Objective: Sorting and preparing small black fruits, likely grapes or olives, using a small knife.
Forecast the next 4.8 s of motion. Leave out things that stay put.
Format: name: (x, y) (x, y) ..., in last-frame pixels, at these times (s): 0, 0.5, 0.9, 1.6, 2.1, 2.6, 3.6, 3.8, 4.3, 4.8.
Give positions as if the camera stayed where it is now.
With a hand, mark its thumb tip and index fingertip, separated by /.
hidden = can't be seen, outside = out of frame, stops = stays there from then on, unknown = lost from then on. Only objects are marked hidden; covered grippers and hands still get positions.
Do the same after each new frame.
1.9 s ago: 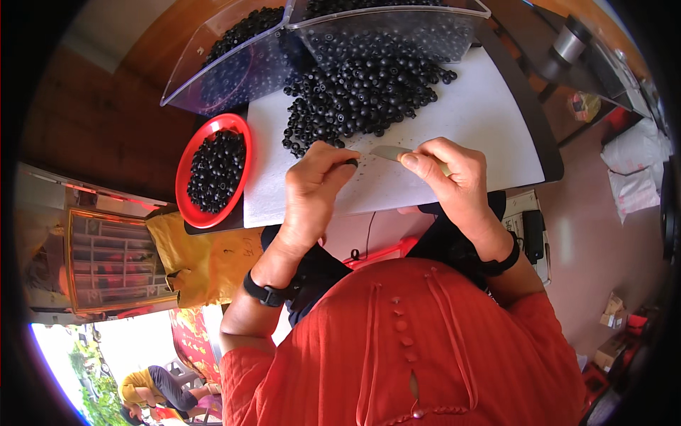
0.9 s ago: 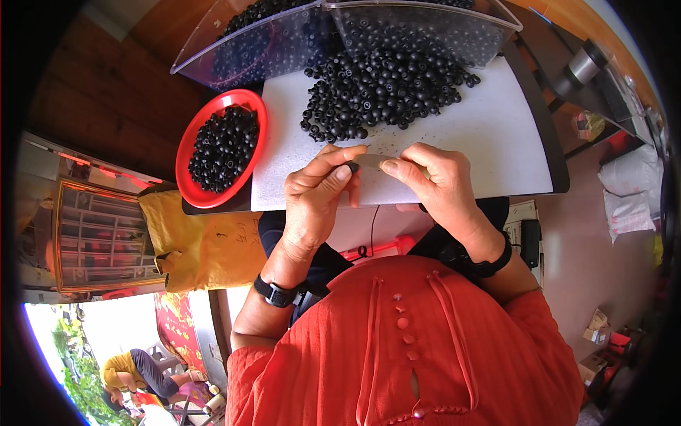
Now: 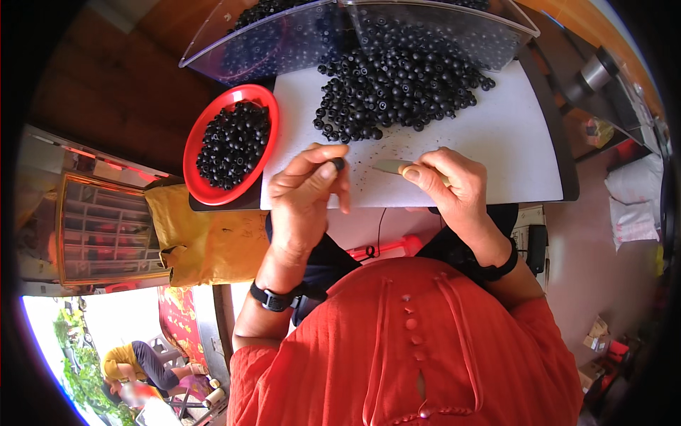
small knife: (403, 168) (401, 173) (399, 175) (400, 174) (401, 171) (400, 163) (360, 163) (359, 160) (358, 161) (355, 167)
left hand: (331, 165)/(342, 148) (273, 148)/(271, 135) (339, 150)/(337, 139) (345, 144)/(338, 142) (347, 147)/(343, 144) (344, 154)/(342, 150) (316, 170)/(324, 158) (325, 168)/(333, 151) (326, 172)/(334, 149) (325, 175)/(335, 158)
right hand: (406, 168)/(419, 172) (403, 172)/(419, 173) (401, 175)/(419, 175) (404, 172)/(418, 172) (406, 169)/(418, 168) (401, 165)/(417, 169) (361, 166)/(373, 167) (363, 162)/(374, 166) (359, 162)/(383, 165) (355, 171)/(385, 173)

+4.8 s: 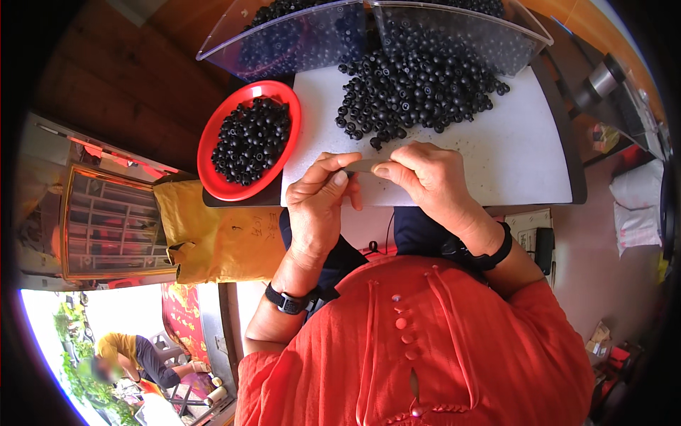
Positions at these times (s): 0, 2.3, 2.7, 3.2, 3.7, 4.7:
small knife: (376, 166) (414, 167) (404, 154) (394, 157) (392, 160) (426, 153)
left hand: (345, 174)/(356, 157) (353, 158)/(356, 148) (350, 163)/(356, 153) (355, 163)/(364, 145) (358, 164)/(369, 146) (245, 142)/(249, 124)
right hand: (376, 170)/(405, 173) (417, 168)/(426, 168) (408, 157)/(418, 163) (396, 157)/(411, 166) (396, 161)/(412, 166) (430, 155)/(435, 156)

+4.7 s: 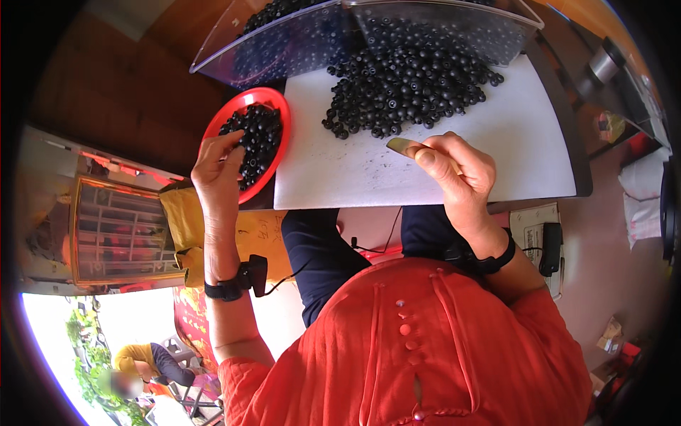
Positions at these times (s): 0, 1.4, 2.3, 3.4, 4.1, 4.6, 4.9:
small knife: (413, 150) (437, 155) (436, 157) (404, 155) (378, 159) stops
left hand: (239, 148)/(242, 131) (420, 171)/(429, 155) (414, 166)/(423, 159) (350, 175)/(352, 162) (337, 166)/(344, 151) (341, 170)/(350, 148) (342, 170)/(351, 149)
right hand: (416, 152)/(423, 153) (440, 153)/(438, 150) (439, 156)/(436, 154) (420, 156)/(420, 155) (380, 158)/(399, 166) (378, 161)/(401, 168) (377, 163)/(402, 169)

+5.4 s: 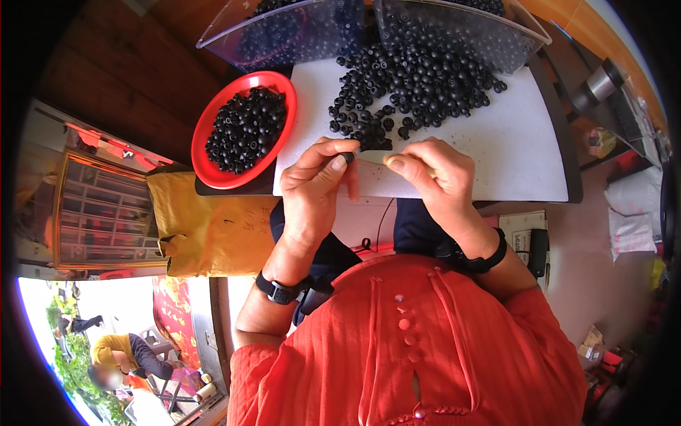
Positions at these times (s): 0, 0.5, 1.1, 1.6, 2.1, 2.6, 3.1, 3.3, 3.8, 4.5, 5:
small knife: (387, 159) (398, 157) (398, 156) (391, 155) (386, 153) (385, 156) (383, 157) (383, 158) (396, 155) (401, 158) (397, 149)
small black fruit: hidden (348, 144) (342, 142) (347, 147) (353, 158) (352, 159) (351, 161) (351, 161) (285, 141) hidden hidden
left hand: (341, 160)/(352, 144) (244, 128)/(245, 112) (331, 146)/(336, 136) (340, 154)/(347, 142) (345, 160)/(355, 141) (345, 160)/(359, 141) (343, 158)/(357, 145) (343, 158)/(356, 147) (275, 146)/(280, 127) (354, 152)/(352, 144) (352, 148)/(351, 142)
right hand: (390, 158)/(404, 159) (404, 155)/(411, 156) (406, 156)/(412, 156) (396, 155)/(405, 157) (389, 152)/(404, 161) (388, 154)/(405, 162) (384, 158)/(406, 163) (383, 160)/(406, 163) (399, 155)/(408, 156) (407, 156)/(415, 155) (406, 151)/(408, 146)

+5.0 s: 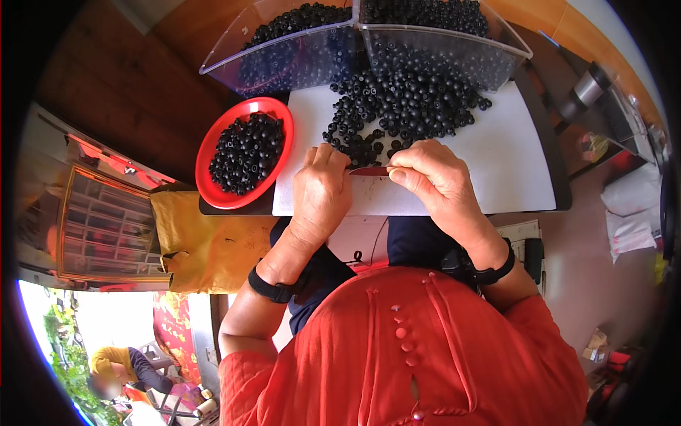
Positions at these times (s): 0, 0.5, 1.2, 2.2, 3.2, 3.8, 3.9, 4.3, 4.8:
small knife: (385, 170) (393, 172) (384, 167) (364, 163) (369, 177) (368, 180) (364, 183) (372, 181) (377, 174)
left hand: (347, 170)/(345, 164) (360, 171)/(356, 164) (357, 168)/(352, 161) (336, 158)/(333, 151) (344, 181)/(348, 168) (341, 174)/(344, 164) (341, 175)/(343, 166) (348, 185)/(354, 170) (337, 176)/(339, 163)
right hand: (393, 172)/(395, 167) (393, 171)/(402, 174) (383, 165)/(393, 169) (366, 162)/(378, 163) (376, 175)/(388, 177) (376, 177)/(387, 178) (373, 181)/(385, 178) (377, 178)/(389, 178) (381, 173)/(392, 174)

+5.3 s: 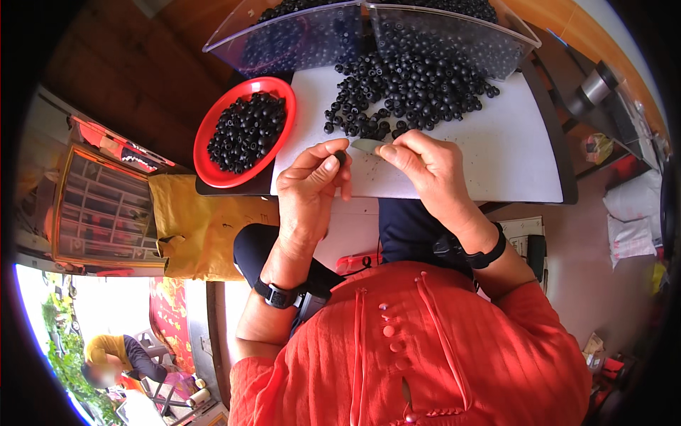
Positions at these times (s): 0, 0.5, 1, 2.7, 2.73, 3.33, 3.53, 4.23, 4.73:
small knife: (379, 148) (372, 154) (371, 157) (392, 152) stops
left hand: (334, 159)/(343, 143) (341, 160)/(348, 141) (341, 163)/(348, 145) (333, 157)/(340, 150) (329, 159)/(335, 152) (325, 153)/(338, 135) (331, 149)/(339, 138) (343, 163)/(344, 152) (350, 160)/(353, 145)
right hand: (384, 148)/(395, 156) (375, 153)/(395, 163) (372, 156)/(400, 166) (399, 151)/(406, 154) (399, 152)/(406, 154) (395, 152)/(404, 157) stops

